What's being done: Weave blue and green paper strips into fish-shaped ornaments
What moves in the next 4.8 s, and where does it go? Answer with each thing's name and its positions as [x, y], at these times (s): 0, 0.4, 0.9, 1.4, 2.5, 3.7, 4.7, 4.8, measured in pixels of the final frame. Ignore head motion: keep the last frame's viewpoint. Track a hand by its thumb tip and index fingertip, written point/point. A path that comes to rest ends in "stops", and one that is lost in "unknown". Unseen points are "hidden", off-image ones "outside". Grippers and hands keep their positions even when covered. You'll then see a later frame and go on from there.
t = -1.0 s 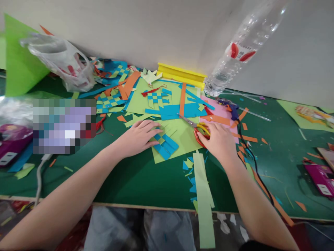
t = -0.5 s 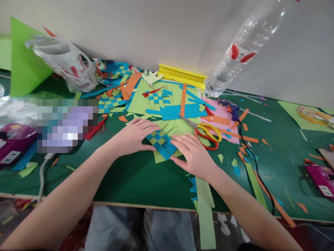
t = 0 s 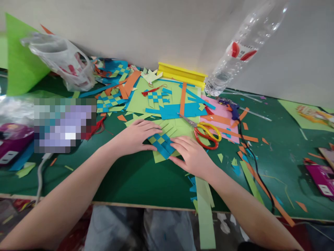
dark blue hot glue gun: [231, 107] [231, 107] [231, 107] [231, 107] [231, 107] [231, 105] [234, 100] [231, 100]
left hand: [158, 149]/[162, 133] [157, 148]/[161, 133] [154, 143]/[159, 135] [155, 146]/[157, 143] [165, 149]/[162, 142] [163, 145]/[167, 135] [167, 149]/[168, 142] [167, 148]/[168, 142]
right hand: [170, 157]/[170, 145] [172, 156]/[169, 146] [168, 161]/[166, 145] [170, 161]/[166, 149] [174, 156]/[170, 152] [233, 112]/[237, 113] [232, 107]/[241, 106] [227, 109]/[237, 108]

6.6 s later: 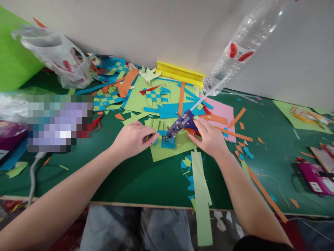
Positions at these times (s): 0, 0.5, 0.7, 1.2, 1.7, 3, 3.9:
dark blue hot glue gun: [182, 123] [179, 124] [179, 124] [178, 125] [178, 125] [209, 117] [228, 103]
left hand: [157, 135]/[151, 140] [156, 132]/[145, 141] [156, 133]/[145, 142] [156, 133]/[145, 142] [156, 134]/[145, 143] [154, 131]/[159, 129] [150, 128]/[148, 131]
right hand: [189, 133]/[191, 121] [188, 134]/[190, 122] [188, 135]/[190, 122] [188, 135]/[189, 123] [190, 135]/[190, 123] [212, 125]/[218, 112] [221, 106]/[233, 109]

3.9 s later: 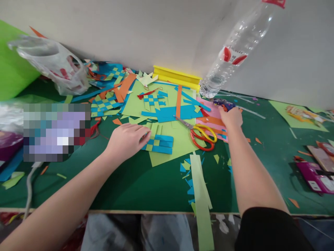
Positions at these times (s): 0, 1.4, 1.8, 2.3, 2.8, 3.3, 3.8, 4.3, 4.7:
red and yellow handled scissors: [196, 132] [195, 131] [193, 131] [188, 142] [187, 142] [187, 142] [187, 143] [185, 143] [184, 145]
left hand: [148, 133]/[146, 136] [152, 151]/[147, 149] [152, 152]/[146, 149] [147, 152]/[143, 143] [148, 151]/[144, 145] [150, 152]/[145, 146] stops
right hand: [218, 108]/[229, 110] [199, 137]/[201, 129] [197, 139]/[200, 129] [196, 148]/[193, 137] [194, 148]/[192, 137] [194, 149]/[191, 138] [193, 149]/[191, 138] [193, 148]/[192, 138] [192, 150]/[190, 140]

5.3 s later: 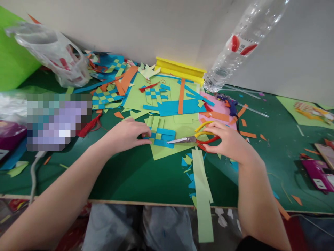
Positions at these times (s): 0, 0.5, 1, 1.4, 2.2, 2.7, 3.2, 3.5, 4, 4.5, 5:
red and yellow handled scissors: [196, 139] [187, 139] [202, 128] [193, 129] [193, 129] [201, 121] [198, 123] [197, 123] [197, 124] [207, 117] [210, 119]
left hand: [152, 143]/[147, 138] [153, 142]/[147, 138] [153, 143]/[149, 138] [155, 141]/[158, 138] [155, 142]/[157, 141] [156, 144]/[157, 144] [161, 137]/[167, 133] [163, 138]/[168, 134] [162, 139]/[169, 131] [158, 132]/[163, 123] [157, 129]/[158, 121]
right hand: [204, 145]/[201, 133] [195, 145]/[194, 135] [208, 138]/[206, 125] [200, 136]/[200, 124] [199, 135]/[199, 124] [204, 128]/[207, 119] [201, 129]/[205, 120] [200, 130]/[204, 120] [200, 130]/[204, 121] [208, 124]/[213, 118] [212, 125]/[218, 121]

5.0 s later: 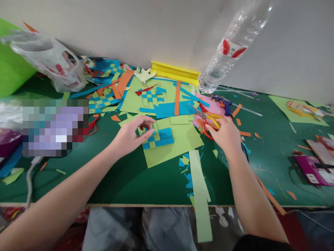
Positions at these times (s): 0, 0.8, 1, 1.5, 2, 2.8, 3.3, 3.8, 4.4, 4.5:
dark blue hot glue gun: [224, 103] [224, 103] [224, 103] [221, 100] [228, 89] [176, 116] stops
left hand: [153, 131]/[154, 123] [145, 125]/[147, 116] [144, 126]/[147, 116] [147, 128]/[149, 118] [145, 125]/[147, 115] stops
right hand: [207, 125]/[213, 122] [223, 107]/[235, 105] [218, 106]/[234, 107] [223, 107]/[228, 108] [223, 103]/[236, 99] [186, 128]/[190, 117] stops

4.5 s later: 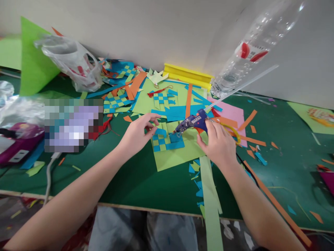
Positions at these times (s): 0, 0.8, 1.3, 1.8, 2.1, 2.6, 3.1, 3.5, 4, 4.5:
red and yellow handled scissors: [222, 130] [222, 130] [222, 130] [222, 130] [222, 130] [218, 129] [218, 123] [209, 127] [229, 125] [212, 127]
dark blue hot glue gun: [194, 121] [233, 110] [250, 109] [238, 106] stops
left hand: [156, 128]/[160, 118] [156, 124]/[160, 119] [166, 140]/[162, 138] [167, 144]/[164, 144] [168, 143]/[162, 145] [166, 143]/[164, 143] [165, 146]/[167, 144] [166, 146]/[167, 144] [165, 146]/[166, 144] [159, 126]/[161, 120]
right hand: [200, 134]/[204, 121] [229, 125]/[243, 112] [241, 117]/[256, 117] [235, 109]/[245, 108] [235, 112]/[236, 108] [221, 138]/[225, 132] [220, 131]/[228, 122] [211, 134]/[214, 125] [222, 129]/[234, 121] [204, 134]/[216, 122]

